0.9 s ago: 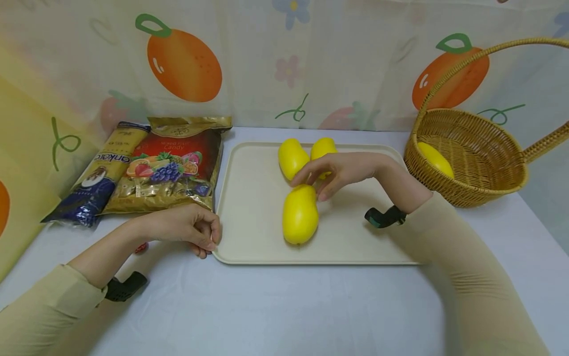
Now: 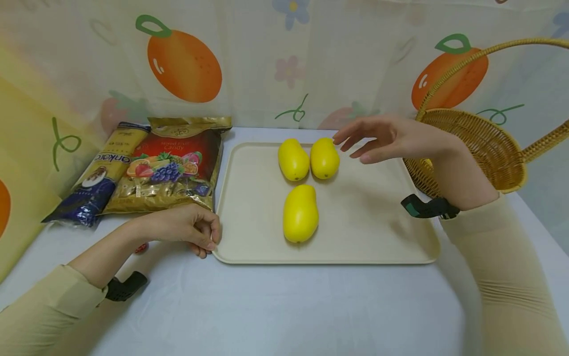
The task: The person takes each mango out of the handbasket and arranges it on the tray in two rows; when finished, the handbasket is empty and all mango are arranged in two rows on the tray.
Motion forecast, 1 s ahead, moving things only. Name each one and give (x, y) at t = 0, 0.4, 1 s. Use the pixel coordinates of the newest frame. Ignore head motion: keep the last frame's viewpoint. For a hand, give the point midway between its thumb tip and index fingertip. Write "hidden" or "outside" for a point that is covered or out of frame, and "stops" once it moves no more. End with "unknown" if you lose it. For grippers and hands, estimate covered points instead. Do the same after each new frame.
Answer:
right hand: (343, 150) (390, 124) unknown

